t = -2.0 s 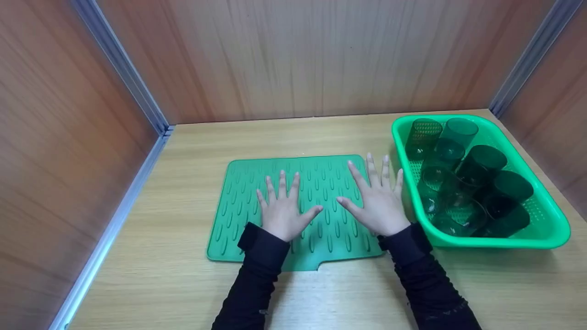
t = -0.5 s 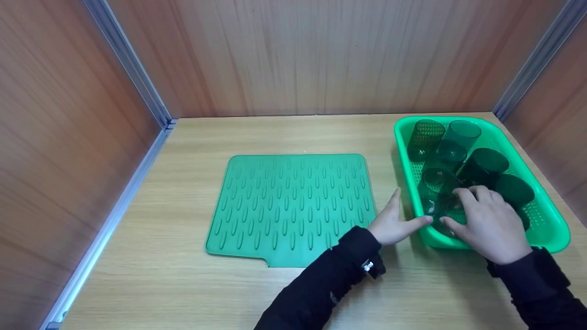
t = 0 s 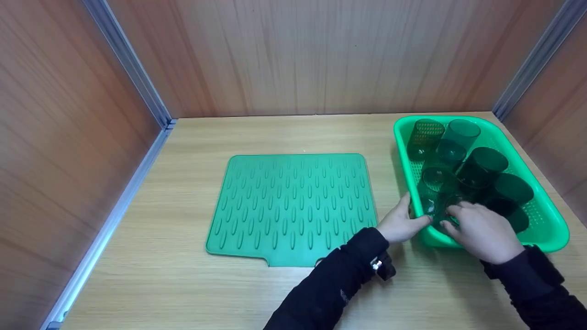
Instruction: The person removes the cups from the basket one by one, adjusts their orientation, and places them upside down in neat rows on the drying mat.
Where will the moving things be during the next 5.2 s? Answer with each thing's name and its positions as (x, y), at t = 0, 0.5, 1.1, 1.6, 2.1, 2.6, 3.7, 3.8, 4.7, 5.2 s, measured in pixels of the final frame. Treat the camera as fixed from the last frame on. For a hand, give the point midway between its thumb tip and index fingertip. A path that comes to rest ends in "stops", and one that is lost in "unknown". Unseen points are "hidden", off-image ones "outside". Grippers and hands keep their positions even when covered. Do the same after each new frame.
clear pink cup: (449, 218) (446, 219) (451, 214) (419, 184) (371, 176) (349, 181) (320, 176) (309, 173) (253, 159) (251, 159)
left hand: (418, 201) (416, 202) (415, 203) (373, 180) (335, 169) (327, 166) (315, 160) (306, 157) (256, 147) (254, 148)
right hand: (444, 222) (448, 224) (452, 205) (426, 182) (374, 184) (349, 194) (347, 206) (347, 209) (342, 237) (342, 238)

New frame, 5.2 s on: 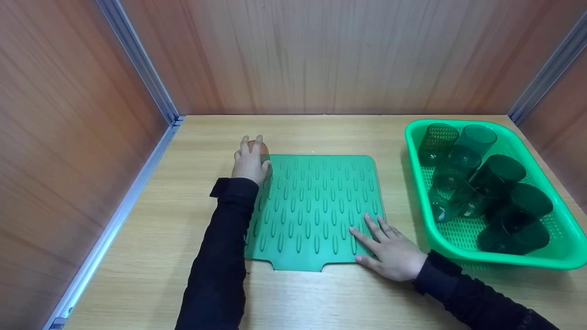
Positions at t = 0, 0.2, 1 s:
left hand: (261, 148) (262, 148) (284, 138)

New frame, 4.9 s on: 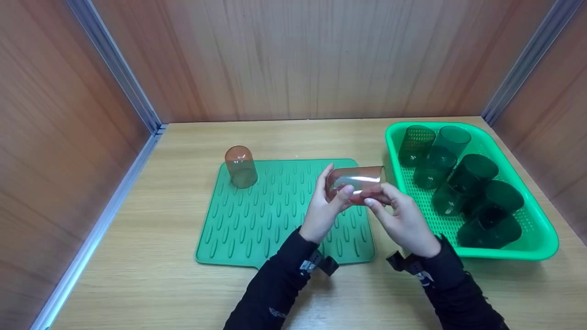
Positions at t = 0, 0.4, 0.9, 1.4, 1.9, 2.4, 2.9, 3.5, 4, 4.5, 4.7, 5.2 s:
clear pink cup: (356, 184) (345, 188) (339, 185) (317, 172) (293, 165) stops
left hand: (336, 173) (325, 173) (325, 168) (316, 156) (298, 155) (296, 156) (297, 153) (307, 150) (333, 165) (375, 195) (391, 202) (406, 207)
right hand: (359, 198) (347, 201) (343, 209) (335, 234) (336, 248) unknown

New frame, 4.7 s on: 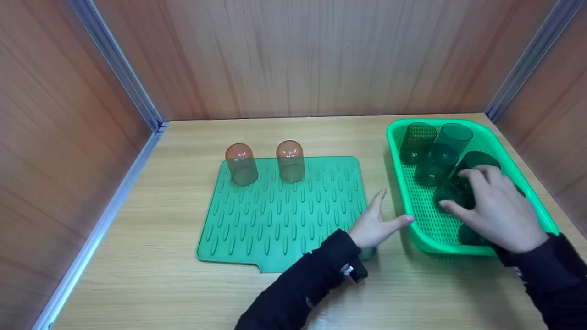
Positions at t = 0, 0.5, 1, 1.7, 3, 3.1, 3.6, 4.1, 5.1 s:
dark smoky cup: (475, 234) (479, 232) (477, 231) (468, 220) (383, 180) (382, 181) (379, 179) (357, 183) (345, 185)
left hand: (392, 200) (407, 205) (416, 208) (415, 208) (408, 207) (408, 206) (363, 181) (339, 169) (335, 167)
right hand: (448, 191) (475, 223) (478, 227) (472, 209) (398, 181) (398, 180) (393, 181) (371, 189) (355, 201)

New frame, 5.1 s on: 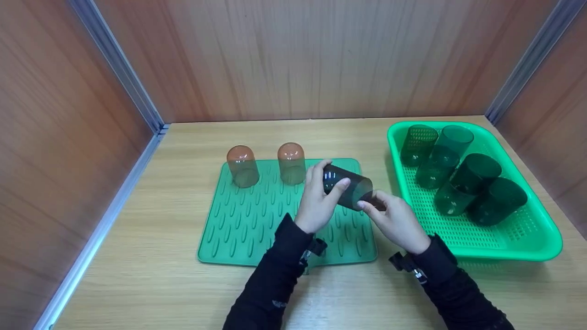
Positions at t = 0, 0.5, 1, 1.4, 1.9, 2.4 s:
dark smoky cup: (347, 187) (346, 160) stops
left hand: (336, 169) (346, 143) (349, 154) (351, 155) (353, 153) (357, 148)
right hand: (356, 203) (335, 231) (335, 250) stops

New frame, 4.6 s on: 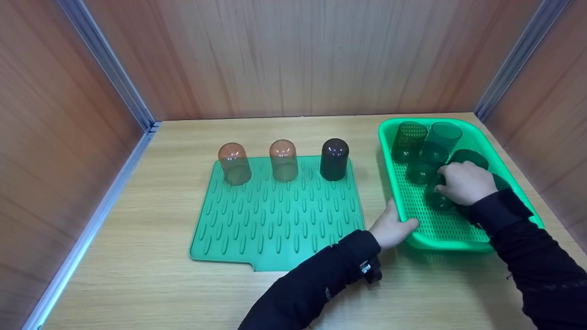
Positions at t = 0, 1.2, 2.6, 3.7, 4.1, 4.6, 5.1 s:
clear amber cup: (441, 192) (427, 172) (361, 181) (332, 190) (292, 190) (238, 189) (232, 190)
left hand: (407, 207) (406, 205) (340, 167) (321, 175) (287, 176) (240, 177) (236, 181)
right hand: (434, 183) (427, 172) (370, 190) (342, 209) (331, 217) (325, 234) (324, 237)

